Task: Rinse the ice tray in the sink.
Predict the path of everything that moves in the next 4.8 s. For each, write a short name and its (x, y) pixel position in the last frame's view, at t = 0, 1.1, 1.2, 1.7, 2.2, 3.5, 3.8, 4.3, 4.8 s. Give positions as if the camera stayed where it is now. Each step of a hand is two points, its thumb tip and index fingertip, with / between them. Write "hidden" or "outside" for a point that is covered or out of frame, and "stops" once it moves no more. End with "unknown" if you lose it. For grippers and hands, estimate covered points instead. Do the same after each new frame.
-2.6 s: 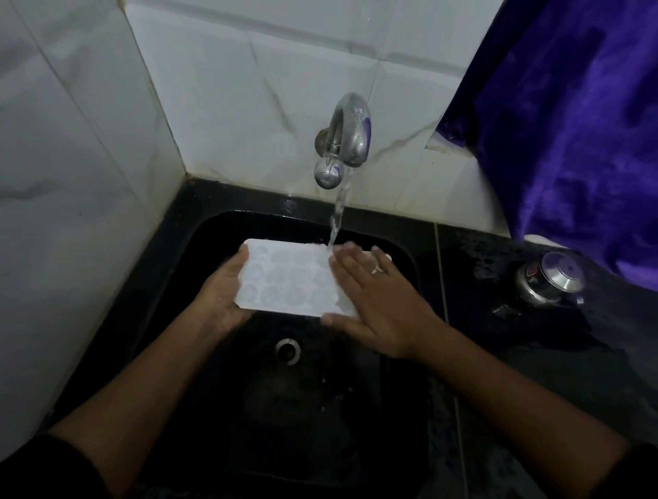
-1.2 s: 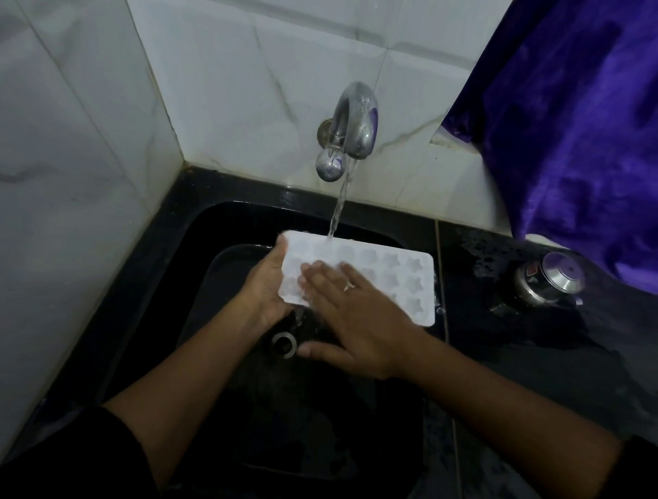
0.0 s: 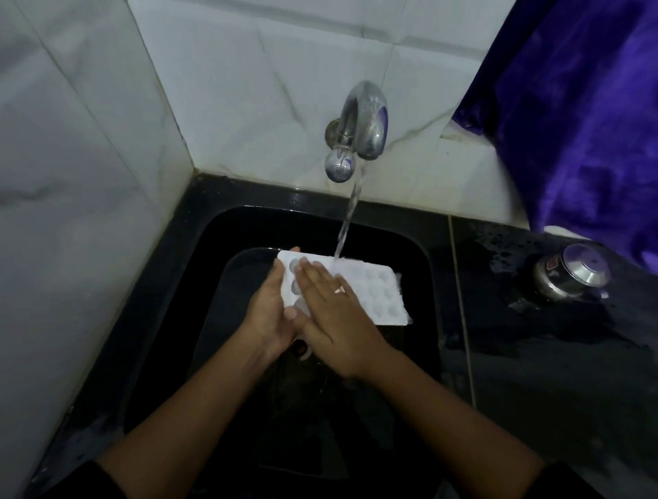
white ice tray: (342, 290) (336, 294) (332, 285) (340, 295) (326, 285) (326, 277) (326, 280) (304, 278) (291, 284)
left hand: (280, 261)/(308, 267) (316, 262)/(323, 261) (309, 260)/(317, 255) (318, 267)/(329, 263) (304, 263)/(310, 251) (297, 256)/(302, 244) (297, 261)/(303, 248) (259, 254)/(275, 244) (231, 277)/(246, 281)
right hand: (289, 304)/(294, 263) (328, 253)/(323, 269) (305, 265)/(312, 267) (342, 261)/(353, 271) (310, 269)/(323, 274) (324, 273)/(338, 280) (329, 268)/(328, 287) (345, 246)/(357, 254) (351, 255)/(344, 268)

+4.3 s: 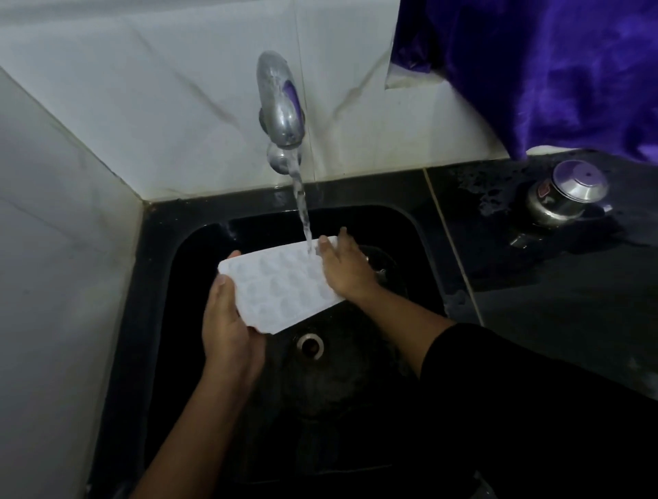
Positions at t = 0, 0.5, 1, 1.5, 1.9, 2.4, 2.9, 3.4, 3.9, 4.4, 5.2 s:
white ice tray: (287, 283) (275, 294) (276, 302) (292, 296) (286, 296) (284, 279) (288, 286) (291, 306) (296, 293) (341, 281) (342, 290)
left hand: (228, 277)/(243, 259) (212, 303)/(232, 301) (199, 315)/(228, 305) (269, 283)/(277, 279) (264, 289)/(265, 277) (265, 279)/(273, 284) (270, 281)/(278, 277) (271, 295)/(276, 277) (282, 281)/(286, 265) (311, 273)/(323, 267) (306, 277)/(300, 265)
right hand: (322, 237)/(340, 239) (327, 246)/(323, 262) (320, 233)/(320, 253) (337, 280)/(321, 296) (304, 273)/(306, 289) (308, 269)/(302, 281) (310, 262)/(309, 279) (305, 264)/(306, 277) (310, 271)/(305, 277) (362, 286)/(347, 287) (361, 282)/(355, 289)

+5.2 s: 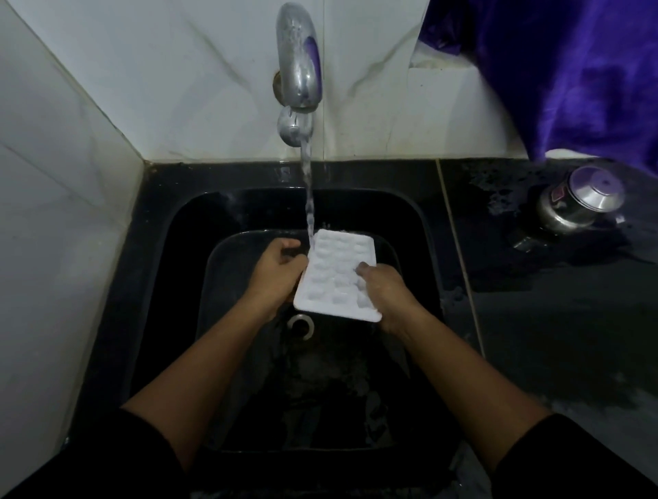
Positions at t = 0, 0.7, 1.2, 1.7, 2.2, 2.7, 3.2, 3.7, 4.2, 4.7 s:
white ice tray: (339, 274) (338, 308) (318, 307) (367, 310) (342, 294) (307, 270) (326, 267) (328, 262) (312, 253) (309, 262)
left hand: (304, 256)/(299, 244) (282, 245)/(293, 256) (272, 227)/(275, 262) (307, 269)/(323, 262) (284, 236)/(316, 258) (270, 244)/(308, 252) (297, 238)/(336, 252) (297, 232)/(330, 242) (285, 227)/(321, 241) (266, 241)/(318, 242)
right hand: (359, 267)/(352, 273) (349, 284)/(341, 275) (325, 281)/(315, 274) (377, 273)/(381, 293) (336, 246)/(355, 268) (279, 266)/(299, 245) (322, 242)/(335, 237) (312, 249)/(324, 234) (300, 247)/(315, 232) (328, 238)/(352, 245)

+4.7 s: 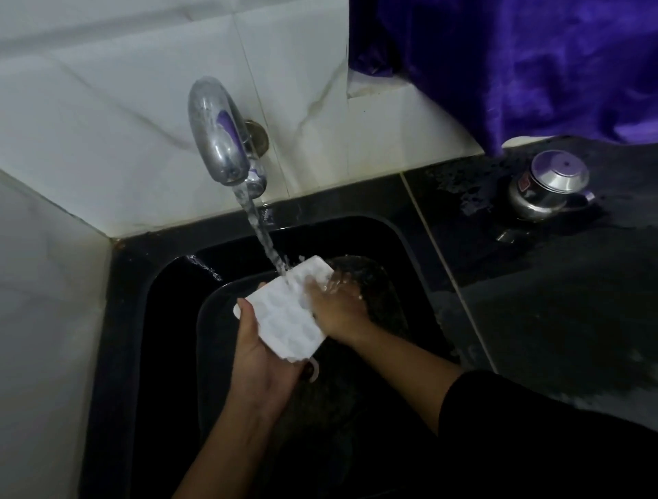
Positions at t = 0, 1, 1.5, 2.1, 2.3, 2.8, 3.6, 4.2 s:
white ice tray: (293, 308) (299, 321) (303, 321) (299, 319) (304, 313) (340, 289) (345, 284) (328, 276)
left hand: (242, 300)/(296, 287) (236, 293)/(279, 295) (239, 309)/(266, 320) (222, 326)/(269, 310) (217, 315)/(270, 296) (247, 286)/(298, 269) (247, 274)/(295, 262) (239, 279)/(283, 266)
right hand: (308, 276)/(336, 275) (326, 257)/(335, 290) (354, 273)/(351, 270) (326, 288)/(351, 251) (287, 345)/(307, 280) (279, 332)/(283, 257) (259, 333)/(263, 258) (259, 332)/(265, 257)

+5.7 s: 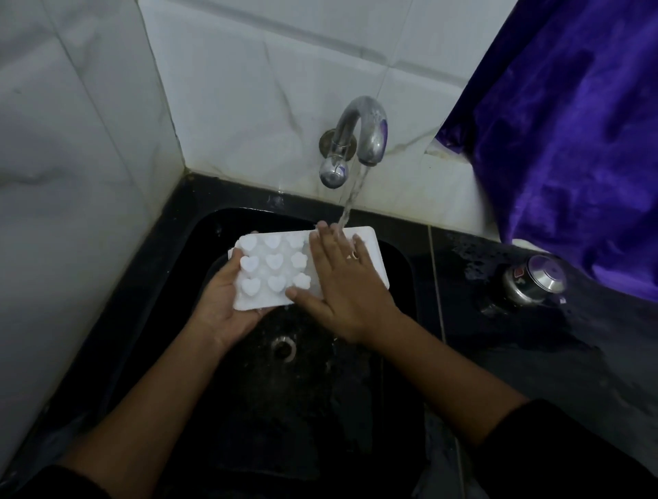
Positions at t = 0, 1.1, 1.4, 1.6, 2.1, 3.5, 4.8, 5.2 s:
white ice tray: (309, 268) (277, 276) (269, 276) (271, 283) (280, 283) (297, 295) (293, 301) (321, 293)
left hand: (244, 245)/(278, 246) (217, 258)/(239, 251) (209, 264)/(230, 252) (211, 270)/(230, 256) (216, 272)/(244, 269) (290, 279)/(287, 271) (288, 278)/(282, 264) (319, 275)/(316, 271)
right hand: (289, 297)/(313, 240) (315, 244)/(327, 221) (318, 250)/(324, 246) (325, 239)/(325, 264) (341, 242)/(336, 266) (325, 277)/(321, 292) (317, 269)/(308, 277) (339, 283)/(334, 299)

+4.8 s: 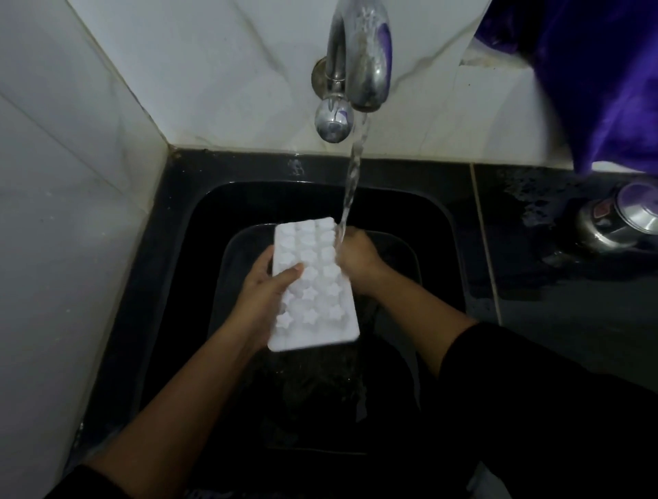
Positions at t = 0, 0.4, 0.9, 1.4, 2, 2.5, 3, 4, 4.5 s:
white ice tray: (311, 282) (343, 268) (366, 259) (363, 275) (366, 268) (356, 290) (363, 284) (347, 273) (345, 268)
left hand: (300, 260)/(292, 242) (336, 250)/(333, 244) (331, 248)/(348, 246) (344, 257)/(349, 262) (333, 260)/(347, 265) (321, 251)/(333, 254) (309, 250)/(318, 243) (319, 228)/(349, 234) (319, 222)/(350, 235)
right hand: (335, 240)/(326, 250) (362, 254)/(359, 270) (383, 254)/(367, 260) (386, 270)/(369, 279) (383, 258)/(370, 272) (378, 273)/(371, 292) (411, 259)/(409, 275) (345, 220)/(365, 226) (327, 224)/(339, 224)

